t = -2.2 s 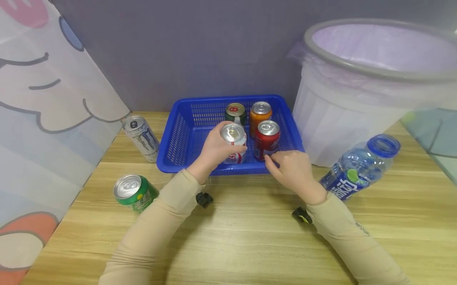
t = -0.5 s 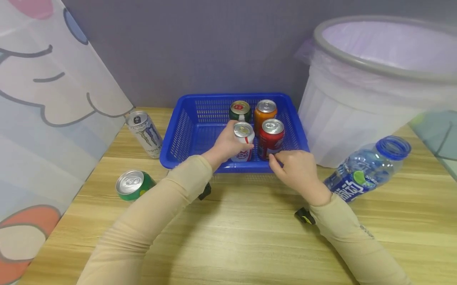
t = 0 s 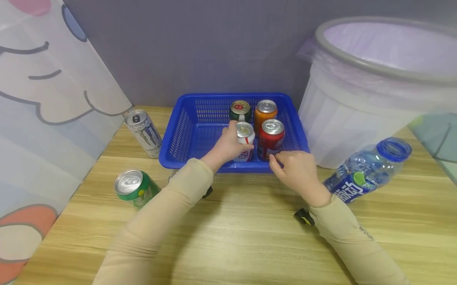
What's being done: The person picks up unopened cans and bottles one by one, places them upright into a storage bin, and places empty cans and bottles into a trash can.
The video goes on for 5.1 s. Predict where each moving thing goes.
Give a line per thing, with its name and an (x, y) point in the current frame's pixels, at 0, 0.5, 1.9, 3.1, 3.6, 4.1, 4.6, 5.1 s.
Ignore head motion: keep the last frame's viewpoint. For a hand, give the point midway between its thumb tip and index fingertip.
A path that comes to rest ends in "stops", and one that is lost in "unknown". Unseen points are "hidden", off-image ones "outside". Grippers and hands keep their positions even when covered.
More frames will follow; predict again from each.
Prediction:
left hand: (245, 133) (242, 132) (233, 148) (224, 168) (191, 170) (141, 163) (130, 169) (130, 177)

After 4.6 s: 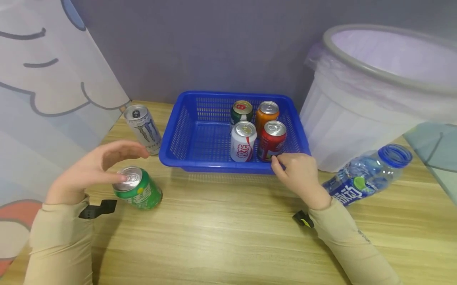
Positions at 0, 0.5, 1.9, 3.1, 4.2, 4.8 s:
green Sprite can: (139, 189) (139, 189) (144, 186) (149, 171) (157, 166) (192, 170)
left hand: (130, 166) (130, 174) (134, 188) (137, 160) (126, 151) (151, 149)

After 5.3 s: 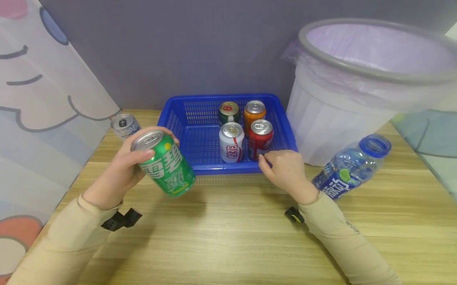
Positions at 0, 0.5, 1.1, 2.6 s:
green Sprite can: (164, 164) (176, 137) (184, 114) (195, 108)
left hand: (159, 142) (177, 114) (186, 89) (193, 87)

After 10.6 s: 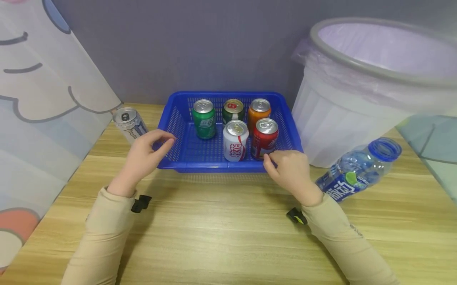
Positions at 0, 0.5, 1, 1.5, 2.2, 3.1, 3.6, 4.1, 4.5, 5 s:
left hand: (168, 140) (149, 127) (117, 116) (102, 116) (122, 115) (125, 111) (124, 111) (125, 112) (125, 111) (124, 107)

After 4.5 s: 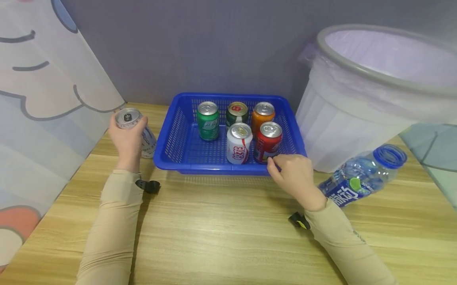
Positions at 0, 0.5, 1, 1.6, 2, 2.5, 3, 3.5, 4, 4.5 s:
tall white Monster can: (138, 132) (137, 128) (137, 123) (126, 120) (140, 123) (155, 129) (178, 132) (187, 136) (192, 138) (198, 142)
left hand: (129, 111) (129, 107) (129, 103) (115, 96) (127, 99) (149, 106) (172, 113) (183, 118) (191, 123) (199, 130)

